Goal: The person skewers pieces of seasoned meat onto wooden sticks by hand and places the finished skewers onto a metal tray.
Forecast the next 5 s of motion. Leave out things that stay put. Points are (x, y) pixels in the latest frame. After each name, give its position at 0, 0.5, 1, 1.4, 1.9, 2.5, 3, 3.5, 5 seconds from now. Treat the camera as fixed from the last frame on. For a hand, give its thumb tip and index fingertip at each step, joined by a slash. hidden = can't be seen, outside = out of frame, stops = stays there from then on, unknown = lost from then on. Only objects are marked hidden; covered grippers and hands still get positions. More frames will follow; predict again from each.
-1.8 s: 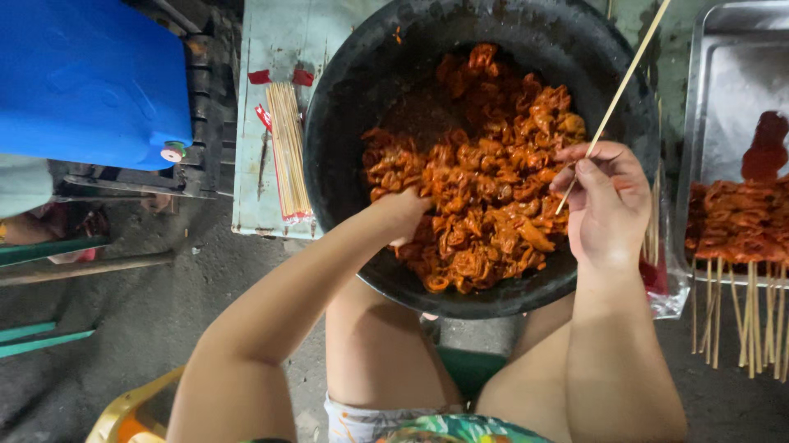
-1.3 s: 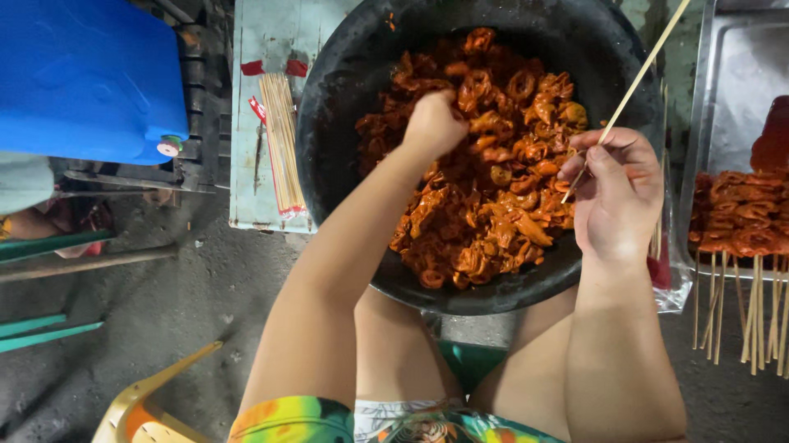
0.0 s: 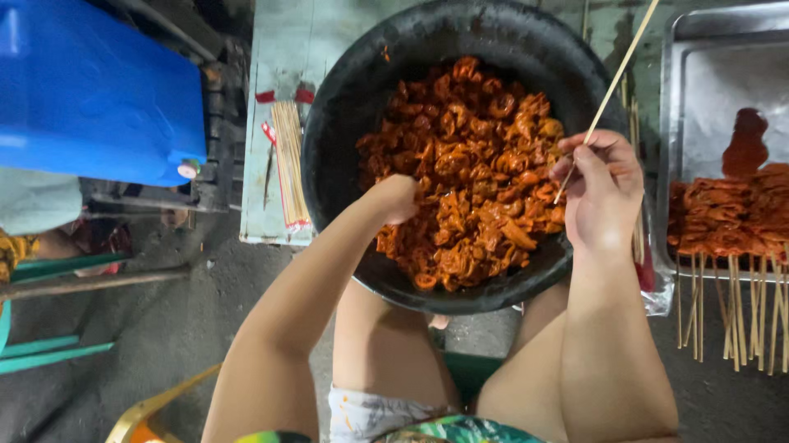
wooden skewer: (605, 101) (579, 61) (481, 110) (464, 183) (468, 181) (466, 184) (468, 187) (473, 181) (456, 185)
curled piece of seasoned meat: hidden (416, 164) (398, 158) (389, 154) (394, 157) (398, 161) (404, 168) (410, 162) (402, 153)
left hand: (412, 205)/(415, 202) (429, 178)/(424, 162) (391, 151)/(405, 141) (385, 157)/(385, 128) (389, 157)/(387, 132) (395, 160)/(393, 139) (409, 165)/(404, 144) (389, 160)/(400, 151) (381, 156)/(392, 138)
right hand: (583, 149)/(588, 138) (583, 146)/(577, 125) (515, 172)/(505, 148) (521, 212)/(514, 193) (521, 207)/(514, 189) (517, 207)/(511, 188) (517, 207)/(511, 189) (518, 205)/(510, 187) (503, 211)/(495, 194)

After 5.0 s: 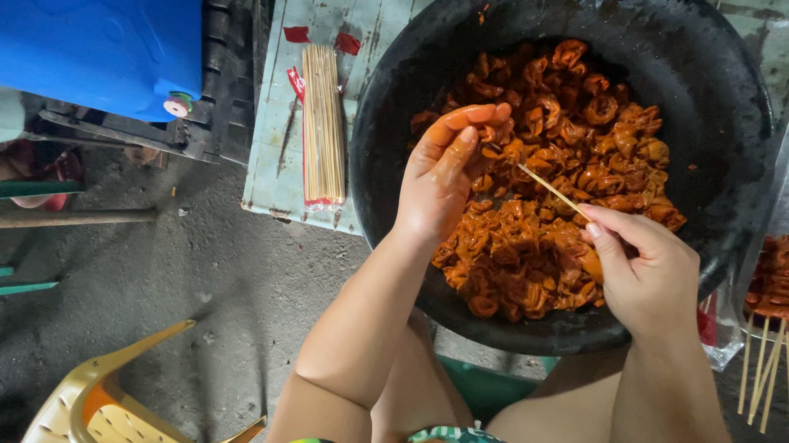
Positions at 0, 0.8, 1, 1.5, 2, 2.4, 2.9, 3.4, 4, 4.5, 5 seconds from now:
wooden skewer: (542, 183) (515, 149) (551, 129) (566, 128) (539, 161) (551, 157) (570, 136) (563, 139) (543, 156) (546, 158) (549, 158)
curled piece of seasoned meat: (497, 133) (537, 165) (569, 151) (585, 152) (561, 178) (568, 173) (589, 154) (582, 157) (562, 171) (568, 173) (570, 172)
small piece of seasoned meat: hidden hidden hidden (483, 149) (472, 148) (463, 139) hidden hidden hidden hidden hidden
orange piece of seasoned meat: hidden hidden hidden hidden hidden hidden hidden (478, 143) (473, 153) (467, 148) (445, 134)
left hand: (471, 132)/(489, 112) (509, 157)/(517, 119) (478, 183)/(469, 178) (480, 163)/(485, 150) (460, 140)/(465, 122) (483, 143)/(475, 129) (442, 183)/(443, 180) (469, 138)/(482, 129) (463, 150)/(462, 126) (452, 134)/(462, 118) (461, 136)/(451, 133)
right hand: (595, 225)/(591, 203) (568, 205)/(572, 193) (595, 191)/(599, 180) (612, 190)/(616, 179) (595, 206)/(596, 191) (605, 201)/(608, 188) (624, 189)/(626, 177) (616, 190)/(619, 177) (598, 199)/(600, 186) (603, 202)/(605, 190) (608, 201)/(611, 186)

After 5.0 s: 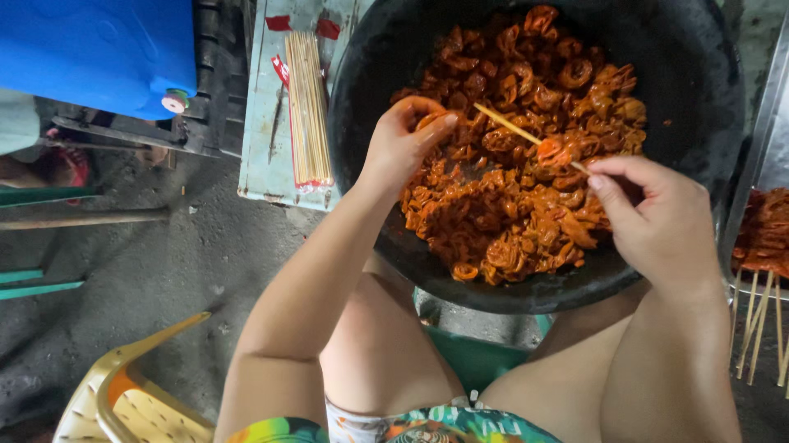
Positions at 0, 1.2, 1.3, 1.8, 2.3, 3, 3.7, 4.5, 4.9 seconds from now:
wooden skewer: (534, 139) (552, 123) (553, 120) (560, 113) (570, 102) (539, 146) (513, 167) (510, 152) (507, 158)
curled piece of seasoned meat: (556, 151) (576, 140) (575, 136) (580, 131) (591, 120) (564, 161) (536, 179) (533, 170) (530, 174)
long strip of seasoned meat: hidden hidden hidden hidden hidden (469, 148) (453, 138) (466, 130) (454, 126)
left hand: (449, 123)/(440, 122) (455, 187)/(464, 174) (466, 180)/(466, 164) (472, 159)/(486, 134) (571, 238)/(569, 228) (459, 134)/(479, 134) (446, 129)/(446, 120) (463, 166)/(446, 115) (422, 128)/(428, 106)
right hand: (596, 179)/(599, 163) (612, 168)/(616, 155) (615, 166)/(620, 153) (620, 159)/(622, 148) (625, 155)/(631, 141) (599, 182)/(601, 169) (574, 202)/(575, 187) (562, 202)/(563, 187) (562, 207)/(561, 192)

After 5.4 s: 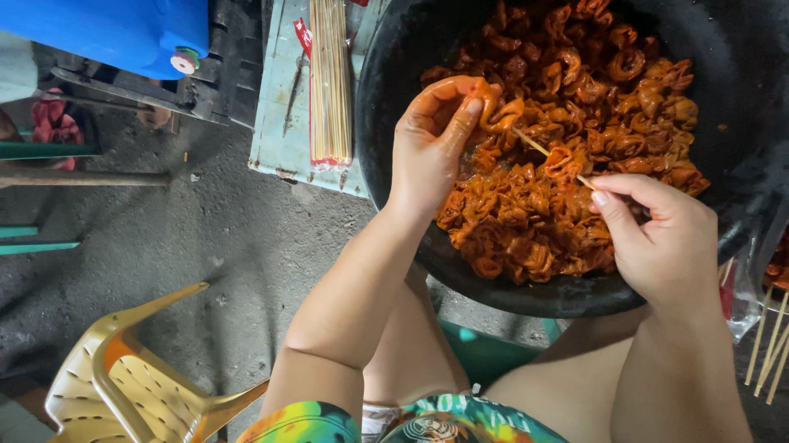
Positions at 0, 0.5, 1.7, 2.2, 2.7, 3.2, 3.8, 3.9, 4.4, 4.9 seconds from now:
wooden skewer: (542, 150) (532, 142) (584, 94) (591, 93) (553, 118) (582, 111) (559, 121) (559, 122) (551, 131) (549, 138)
curled piece of seasoned meat: (566, 164) (555, 165) (611, 132) (615, 126) (583, 140) (611, 137) (591, 145) (590, 147) (586, 154) (581, 158)
long strip of seasoned meat: (496, 111) (532, 136) (593, 96) (599, 85) (558, 116) (586, 107) (562, 120) (562, 120) (556, 130) (551, 134)
twisted strip of seasoned meat: hidden hidden hidden hidden hidden hidden (472, 123) (467, 118) (471, 90) (476, 94)
left hand: (474, 103)/(478, 86) (515, 140)/(522, 110) (500, 152)/(512, 133) (471, 140)/(472, 137) (472, 104)/(470, 89) (480, 139)/(485, 137) (464, 118)/(466, 108) (459, 115)/(468, 104) (470, 91)/(467, 80) (474, 88)/(474, 71)
right hand: (598, 194)/(599, 178) (583, 191)/(586, 178) (631, 164)/(633, 158) (645, 156)/(644, 146) (614, 168)/(618, 155) (640, 161)/(638, 154) (620, 168)/(622, 158) (621, 169)/(622, 158) (614, 176)/(618, 162) (612, 178)/(616, 165)

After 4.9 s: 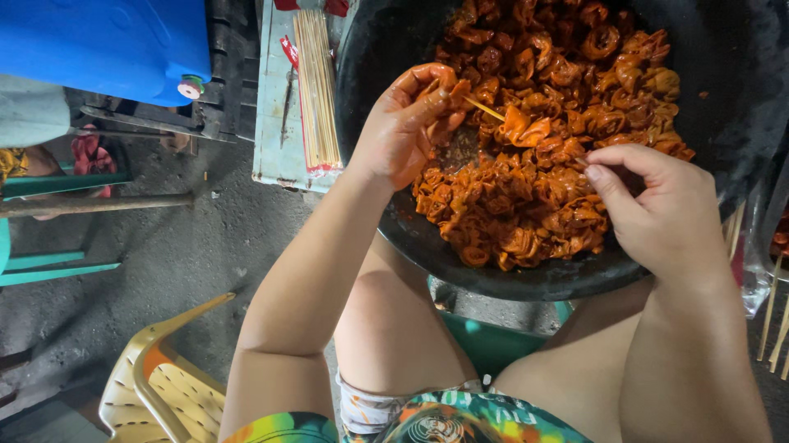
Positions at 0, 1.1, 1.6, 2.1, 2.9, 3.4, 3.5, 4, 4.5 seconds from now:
wooden skewer: (524, 132) (517, 123) (519, 141) (518, 126) (511, 127) (515, 121) (514, 119) (537, 98) (529, 111)
curled piece of seasoned meat: (558, 149) (552, 143) (555, 158) (550, 148) (537, 146) (537, 141) (537, 137) (557, 130) (545, 137)
long strip of seasoned meat: (525, 128) (521, 122) (519, 135) (521, 126) (518, 123) (514, 114) (514, 108) (523, 85) (513, 100)
twisted strip of seasoned meat: (449, 94) (464, 91) (465, 102) (474, 97) (482, 93) (476, 88) (474, 81) (490, 46) (490, 56)
left hand: (445, 89)/(444, 71) (435, 92)/(438, 83) (446, 85)/(449, 69) (445, 94)/(459, 81) (489, 102)/(496, 77) (500, 117)/(492, 73) (520, 125)/(522, 94) (505, 127)/(490, 67) (537, 135)/(524, 86)
right hand: (591, 168)/(594, 153) (581, 167)/(586, 152) (585, 179)/(587, 161) (582, 172)/(585, 158) (566, 177)/(562, 167) (565, 179)/(562, 167) (564, 180)/(561, 167) (589, 178)/(581, 177) (584, 186)/(571, 188)

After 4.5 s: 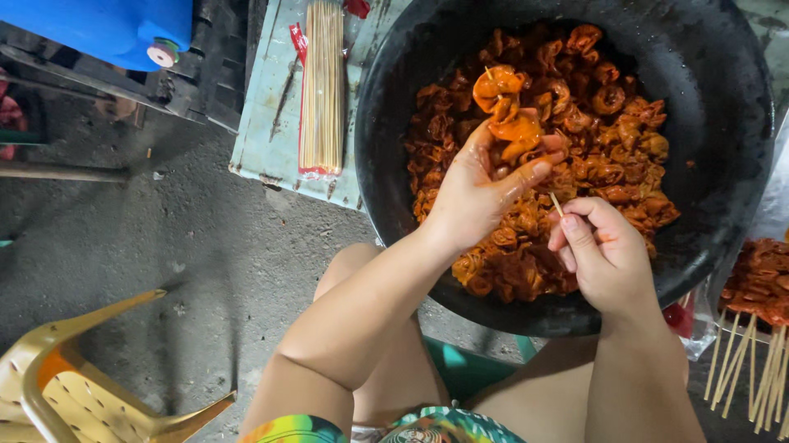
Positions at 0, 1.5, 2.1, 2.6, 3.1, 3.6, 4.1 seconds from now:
wooden skewer: (526, 144) (641, 256) outside outside hidden hidden hidden
curled piece of seasoned meat: (538, 170) (644, 268) hidden hidden hidden hidden hidden
long strip of seasoned meat: (518, 132) (636, 231) hidden hidden hidden hidden hidden
twisted strip of seasoned meat: (498, 89) (624, 188) outside hidden hidden hidden hidden
left hand: (542, 168)/(534, 121) (485, 215)/(476, 202) (463, 211)/(453, 201) (460, 208)/(456, 197) (469, 221)/(461, 206) (471, 225)/(470, 209) (473, 228)/(474, 212)
right hand: (568, 219)/(556, 219) (655, 350)/(662, 338) outside outside (732, 151)/(729, 151) (733, 120)/(737, 125) outside

